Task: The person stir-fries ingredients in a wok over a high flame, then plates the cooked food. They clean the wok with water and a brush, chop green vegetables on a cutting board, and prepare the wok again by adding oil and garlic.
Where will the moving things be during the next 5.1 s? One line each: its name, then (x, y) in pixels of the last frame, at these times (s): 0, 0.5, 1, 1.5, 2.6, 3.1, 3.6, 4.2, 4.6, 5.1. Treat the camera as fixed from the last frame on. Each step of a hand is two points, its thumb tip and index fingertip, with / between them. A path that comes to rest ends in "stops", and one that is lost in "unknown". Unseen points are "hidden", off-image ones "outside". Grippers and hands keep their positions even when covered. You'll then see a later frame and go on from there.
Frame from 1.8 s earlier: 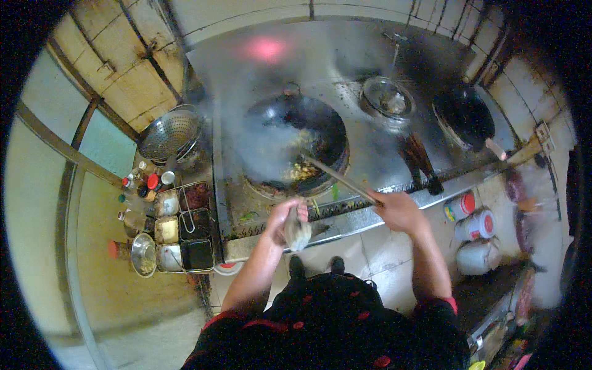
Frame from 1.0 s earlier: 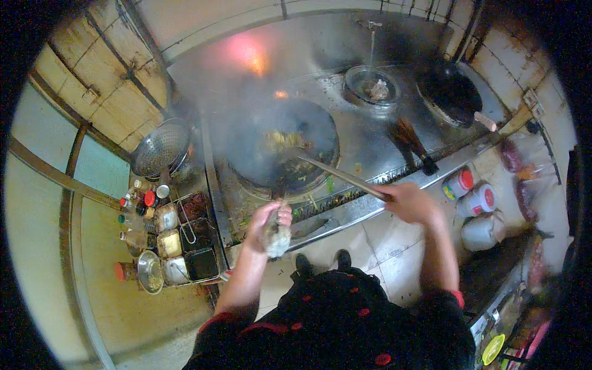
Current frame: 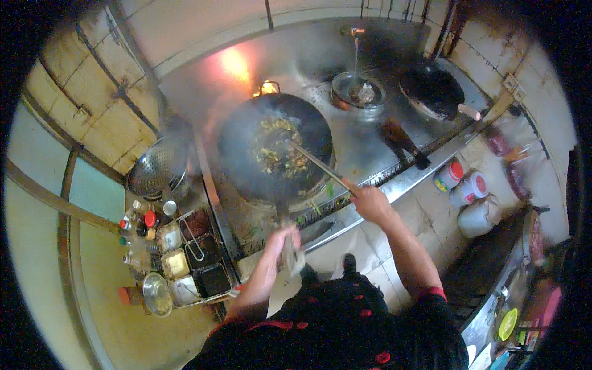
black wok with long handle: (276, 146) (301, 137) (397, 195) (418, 269) (500, 331) (516, 314) (517, 323) (512, 344) (509, 355) (508, 362)
long metal ladle: (319, 164) (364, 183) (443, 254) (420, 312) outside outside outside outside (486, 366) outside
grey cloth rag: (292, 256) (296, 253) (348, 314) (326, 317) (444, 340) (476, 311) (479, 319) (476, 335) (477, 342) (473, 346)
left hand: (291, 230)/(292, 234) (302, 228)/(305, 230) (361, 288)/(363, 286) (350, 305)/(352, 308) (457, 337)/(457, 337) (484, 311)/(484, 312) (488, 319)/(487, 319) (484, 339)/(483, 338) (483, 347)/(483, 347) (482, 350)/(485, 347)
right hand: (359, 198)/(351, 183) (408, 222)/(399, 204) (425, 316)/(437, 296) (406, 341)/(409, 328) outside outside outside outside outside outside

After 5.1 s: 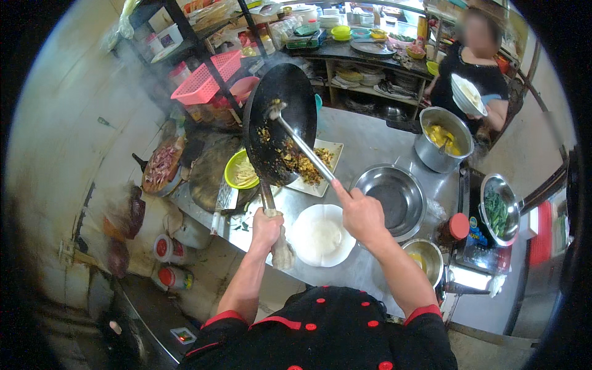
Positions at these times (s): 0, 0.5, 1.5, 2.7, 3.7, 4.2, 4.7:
black wok with long handle: (280, 125) (293, 121) (280, 113) (268, 119) outside outside outside
long metal ladle: (308, 152) (331, 159) (343, 176) (346, 178) (348, 173) (176, 315) outside
grey cloth rag: (281, 248) (288, 248) (281, 240) (274, 243) outside outside outside
left hand: (281, 217)/(276, 213) (288, 216)/(281, 212) (281, 207)/(275, 202) (275, 211)/(269, 206) outside outside outside
right hand: (352, 208)/(339, 187) (362, 204)/(351, 185) (376, 217)/(365, 199) (383, 224)/(374, 203) (373, 208)/(379, 219) (243, 345)/(237, 336) outside

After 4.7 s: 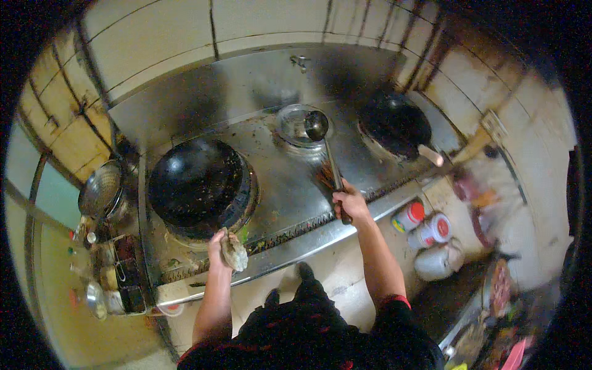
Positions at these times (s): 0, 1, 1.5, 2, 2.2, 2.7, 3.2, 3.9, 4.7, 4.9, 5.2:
long metal ladle: (331, 165) (282, 160) (330, 150) (295, 146) (278, 163) (308, 141) (315, 140) (265, 187) (297, 193) stops
bamboo wok brush: (327, 180) (327, 180) (327, 180) (327, 180) (327, 180) (327, 180) (327, 180) (327, 180) (340, 175) (290, 154) (181, 172)
left hand: (220, 231)/(224, 230) (246, 318)/(248, 320) (241, 318)/(241, 318) (224, 290)/(229, 283) (221, 246)/(237, 241) (228, 244)/(235, 245) (223, 246)/(233, 241) (231, 241)/(235, 242) (230, 240)/(234, 240) (234, 239)/(238, 240) (239, 237)/(242, 237)
right hand: (335, 195)/(334, 186) (311, 181)/(305, 177) (333, 175)/(333, 162) (325, 164)/(318, 162) (317, 177)/(304, 172) (328, 176)/(323, 157) (328, 154)/(327, 156) (317, 199)/(302, 188) (349, 205)/(355, 184) (312, 191)/(309, 166) (198, 199)/(189, 182)

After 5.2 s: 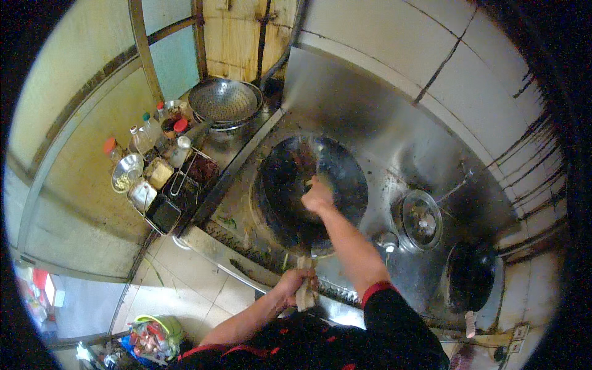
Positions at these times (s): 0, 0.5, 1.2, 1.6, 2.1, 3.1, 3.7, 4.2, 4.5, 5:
black wok with long handle: (312, 187) (312, 188) (312, 186) (313, 186) (312, 186) (356, 186) (391, 192) (310, 185) stops
long metal ladle: (387, 259) (387, 259) (387, 259) (387, 259) (387, 259) (403, 287) (420, 297) (446, 273) (451, 263) (404, 269)
grey cloth rag: (305, 284) (309, 284) (303, 285) (306, 287) (303, 286) (307, 289) (326, 294) (274, 269) (274, 270) (280, 270)
bamboo wok brush: (308, 165) (305, 188) (345, 204) (350, 215) (345, 179) (414, 287) stops
left hand: (313, 272)/(315, 275) (317, 274)/(318, 276) (311, 271)/(314, 276) (312, 275)/(312, 278) (311, 273)/(313, 276) (318, 274)/(322, 265) (334, 286)/(338, 275) (278, 248)/(288, 251) (278, 251)/(285, 254) (286, 256)/(292, 256)
right hand: (305, 203)/(309, 181) (322, 214)/(319, 191) (346, 216)/(344, 200) (357, 234)/(355, 211) (352, 207)/(351, 188) (368, 317)/(384, 308) (378, 327)/(386, 326) (405, 279)/(408, 274) (420, 264)/(418, 265) (400, 291)/(395, 283)

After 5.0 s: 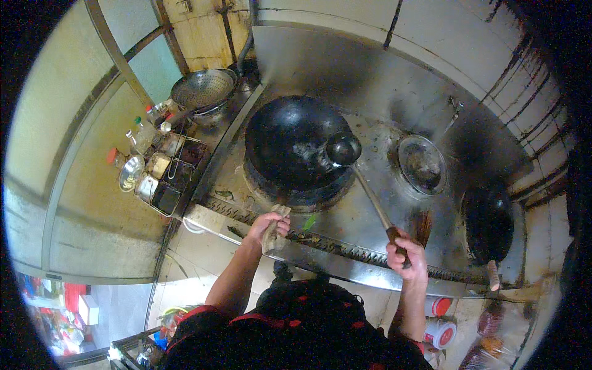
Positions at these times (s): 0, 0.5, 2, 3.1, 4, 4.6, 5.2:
black wok with long handle: (299, 143) (305, 149) (315, 148) hidden hidden hidden hidden
long metal ladle: (372, 196) (411, 193) (388, 233) hidden hidden hidden hidden
grey cloth rag: (275, 230) (277, 238) (246, 225) hidden hidden hidden hidden
left hand: (278, 216)/(286, 216) (284, 219)/(289, 224) (271, 199)/(281, 203) (389, 329)/(389, 322) outside outside outside
right hand: (400, 238)/(394, 229) (406, 264)/(417, 241) (361, 276)/(376, 268) outside outside outside outside

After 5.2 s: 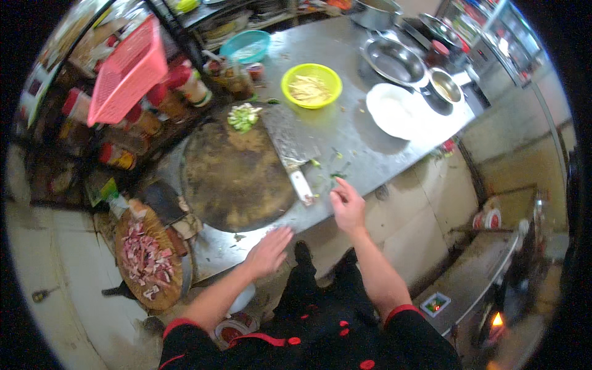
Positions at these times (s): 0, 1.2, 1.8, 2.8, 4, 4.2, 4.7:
steel fridge door: hidden (433, 213) (426, 197) (449, 192) (446, 220) stops
red colander of leafy greens: hidden (364, 157) (344, 155) (379, 203) (364, 179) stops
leafy green stalk: hidden hidden hidden hidden (393, 123) (403, 112) (452, 135)
leafy green stalk: hidden hidden hidden hidden hidden (364, 213) (376, 183)
left hand: (284, 256)/(292, 234) (365, 130)/(360, 136) (323, 136)/(325, 135) (325, 245)/(328, 234) (342, 194)/(335, 197) (372, 228)/(363, 220) (379, 186)/(374, 190)
right hand: (330, 200)/(341, 179) (453, 258)/(464, 257) (453, 268)/(463, 262) (465, 222)/(473, 222) (416, 144)/(419, 144) (430, 135)/(427, 127) (488, 151)/(473, 132)

